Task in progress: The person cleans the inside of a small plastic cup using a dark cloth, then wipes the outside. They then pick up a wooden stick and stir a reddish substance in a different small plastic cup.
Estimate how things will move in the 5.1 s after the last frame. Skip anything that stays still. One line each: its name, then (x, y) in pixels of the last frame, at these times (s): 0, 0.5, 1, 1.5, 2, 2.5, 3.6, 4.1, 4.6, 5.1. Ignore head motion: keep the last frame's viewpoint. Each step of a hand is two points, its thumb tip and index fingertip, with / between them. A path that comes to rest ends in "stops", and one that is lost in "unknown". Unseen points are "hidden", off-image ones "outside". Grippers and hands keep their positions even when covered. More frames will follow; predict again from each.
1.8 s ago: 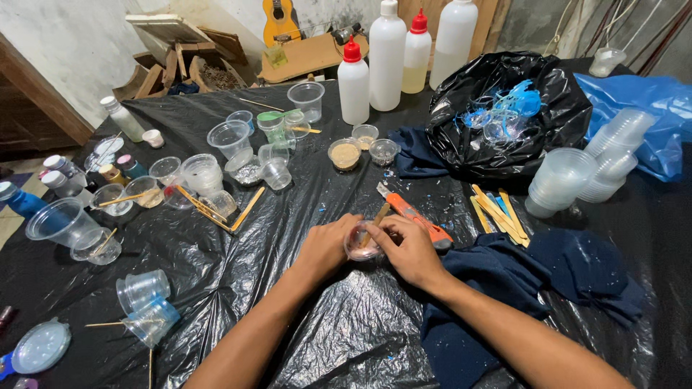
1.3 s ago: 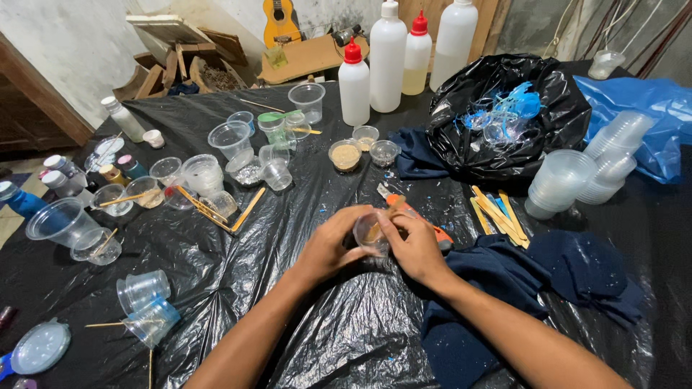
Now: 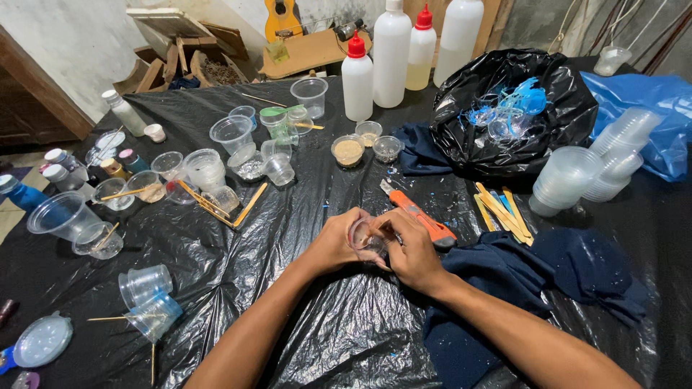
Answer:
small clear plastic cup: (367, 237) (367, 238) (359, 222) (357, 233) (361, 233) (362, 232) (369, 220) stops
wooden stick with reddish resin on its end: (377, 233) (376, 233) (370, 219) (364, 242) (361, 244) (360, 244) (381, 225) stops
left hand: (382, 264)/(373, 225) (381, 266)/(369, 231) (379, 240)/(360, 204) (375, 246)/(368, 219) (369, 247)/(366, 221) (369, 247)/(368, 221) (366, 223)/(363, 211) (359, 219)/(362, 212) stops
right hand: (381, 227)/(375, 231) (377, 224)/(375, 230) (383, 211)/(373, 219) (368, 251)/(358, 245) (367, 254)/(358, 252) (362, 258)/(353, 251) (375, 224)/(376, 202) (380, 218)/(377, 200) stops

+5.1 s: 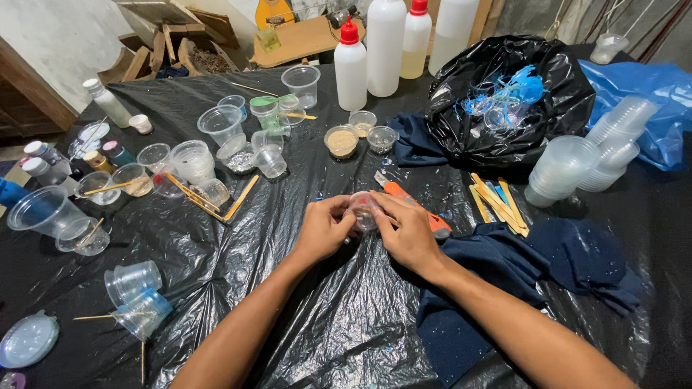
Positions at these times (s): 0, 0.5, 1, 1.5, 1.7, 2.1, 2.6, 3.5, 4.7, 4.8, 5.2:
small clear plastic cup: (363, 211) (377, 198) (370, 217) (363, 213) (359, 214) (364, 217) (366, 210) (368, 216) (345, 202) (345, 203) (346, 213)
wooden stick with reddish resin on its end: (378, 214) (393, 203) (363, 231) (371, 230) (369, 231) (374, 232) (381, 223) (385, 224) (363, 196) (361, 197) (360, 204)
left hand: (353, 215)/(361, 206) (371, 234)/(357, 179) (366, 235)/(363, 194) (367, 223)/(352, 195) (372, 225)/(360, 195) (374, 227)/(363, 198) (374, 224)/(360, 198) (372, 226)/(363, 199) (347, 214)/(340, 175) (346, 217)/(340, 175) (366, 220)/(347, 191)
right hand: (373, 210)/(369, 191) (391, 191)/(385, 179) (361, 235)/(366, 195) (362, 230)/(370, 196) (364, 231)/(367, 200) (364, 226)/(365, 210) (359, 233)/(363, 205) (363, 224)/(365, 212) (377, 224)/(382, 191) (390, 218)/(393, 188) (364, 231)/(375, 175)

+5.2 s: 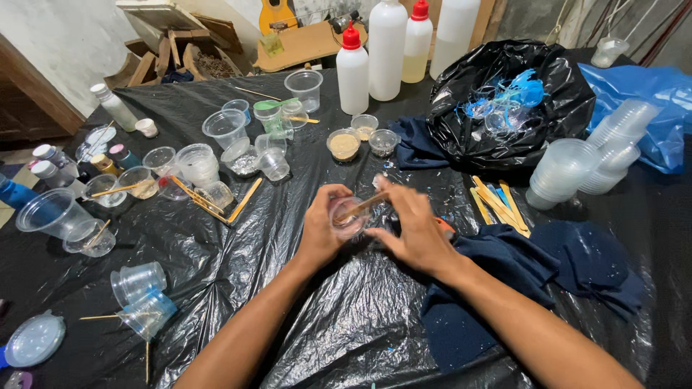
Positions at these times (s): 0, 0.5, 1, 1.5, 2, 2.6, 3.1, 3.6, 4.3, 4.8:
small clear plastic cup: (348, 215) (363, 292) (374, 263) (365, 219) (357, 222) (359, 221) (366, 228) (366, 225) (357, 219) (339, 202)
wooden stick with reddish resin on its end: (362, 206) (352, 309) (359, 277) (365, 245) (357, 244) (363, 238) (373, 248) (366, 238) (364, 243) (343, 220)
left hand: (368, 221)/(350, 193) (362, 227)/(362, 209) (351, 201)/(352, 195) (371, 240)/(358, 186) (375, 240)/(363, 205) (376, 232)/(367, 207) (369, 233)/(370, 207) (362, 227)/(367, 203) (358, 219)/(360, 199) (343, 214)/(336, 180)
right hand: (366, 233)/(377, 177) (378, 218)/(369, 199) (356, 259)/(355, 247) (366, 247)/(353, 246) (347, 269)/(342, 244) (358, 259)/(349, 236) (367, 227)/(367, 219) (360, 239)/(367, 229) (369, 232)/(367, 230) (376, 214)/(377, 210)

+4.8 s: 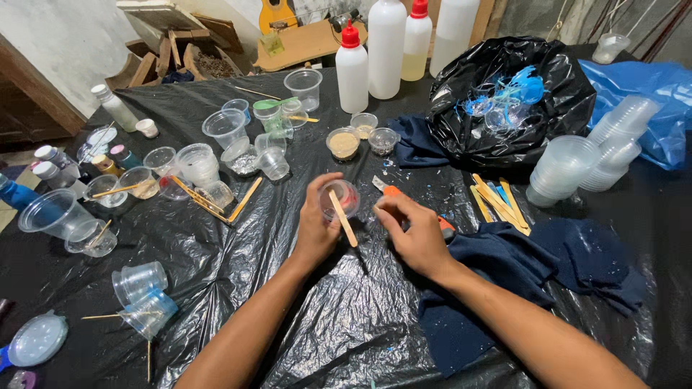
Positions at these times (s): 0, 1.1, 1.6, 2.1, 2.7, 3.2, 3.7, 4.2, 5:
small clear plastic cup: (338, 201) (354, 216) (352, 221) (345, 213) (354, 215) (355, 217) (358, 221) (366, 222) (366, 218)
wooden stick with reddish resin on its end: (343, 218) (368, 228) (366, 234) (362, 212) (355, 221) (356, 222) (355, 229) (365, 226) (368, 218)
left hand: (342, 212)/(335, 179) (364, 226)/(348, 198) (365, 225)/(347, 199) (365, 219)/(339, 192) (371, 230)/(351, 199) (374, 231)/(353, 201) (370, 235)/(359, 207) (376, 243)/(361, 205) (371, 233)/(358, 199)
right hand: (375, 212)/(376, 208) (453, 132)/(448, 133) (497, 113)/(508, 88) (372, 224)/(365, 213) (361, 211)/(368, 205) (363, 213)/(361, 204) (355, 224)/(354, 212) (368, 219)/(367, 211) (373, 213)/(374, 209)

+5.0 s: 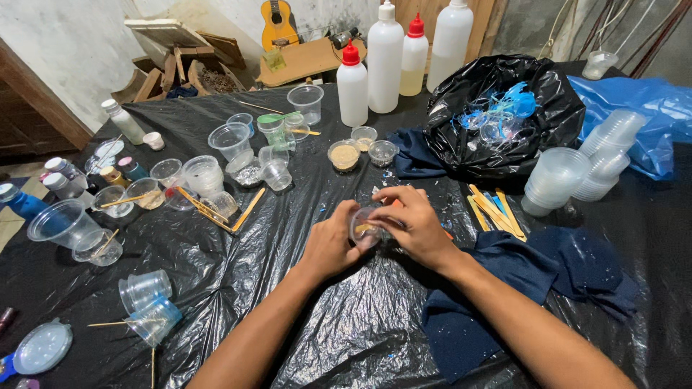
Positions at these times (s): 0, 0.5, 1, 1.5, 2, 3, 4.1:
small clear plastic cup: (367, 227) (366, 229) (357, 222) (361, 222) (358, 226) (358, 226) (349, 228)
wooden stick with reddish resin on its end: (369, 227) (374, 223) (367, 218) (379, 218) (374, 209) (357, 214) (358, 235)
left hand: (371, 242)/(359, 209) (370, 240)/(361, 209) (361, 222)/(350, 205) (361, 231)/(354, 207) (368, 234)/(351, 211) (378, 235)/(363, 208) (367, 234)/(352, 214)
right hand: (373, 222)/(374, 218) (374, 217)/(375, 217) (377, 215)/(377, 214) (372, 223)/(372, 215) (445, 137)/(450, 139) (461, 138)/(477, 136) (366, 235)/(355, 234)

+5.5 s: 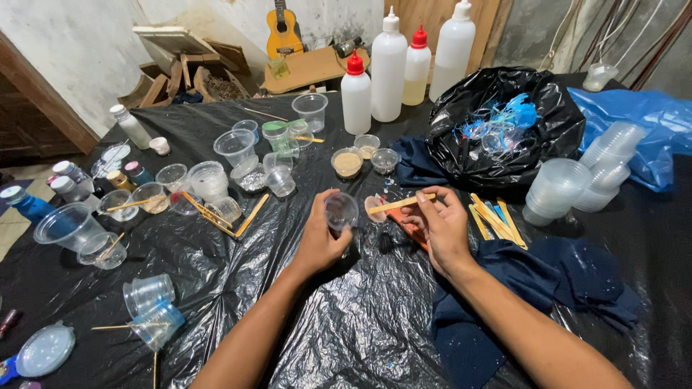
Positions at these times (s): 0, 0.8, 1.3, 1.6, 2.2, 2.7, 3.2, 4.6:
small clear plastic cup: (341, 212) (341, 211) (348, 216) (351, 217) (368, 234) (377, 245) (372, 239) (366, 227)
wooden stick with reddish resin on its end: (398, 204) (387, 243) (383, 250) (382, 264) (381, 271) stops
dark navy cloth: (519, 289) (519, 289) (519, 289) (519, 289) (519, 289) (519, 289) (519, 289) (510, 301)
left hand: (349, 231)/(338, 193) (351, 229)/(338, 194) (364, 234)/(348, 198) (369, 239)/(352, 202) (375, 248)/(369, 224) (379, 263)/(377, 238) (381, 260)/(374, 215) (370, 250)/(363, 203)
right hand: (421, 195)/(425, 191) (386, 221)/(392, 219) (378, 235)/(381, 236) (377, 261)/(371, 247) (374, 235)/(370, 223) (373, 237)/(374, 238) (386, 227)/(378, 223) (482, 294)/(452, 289)

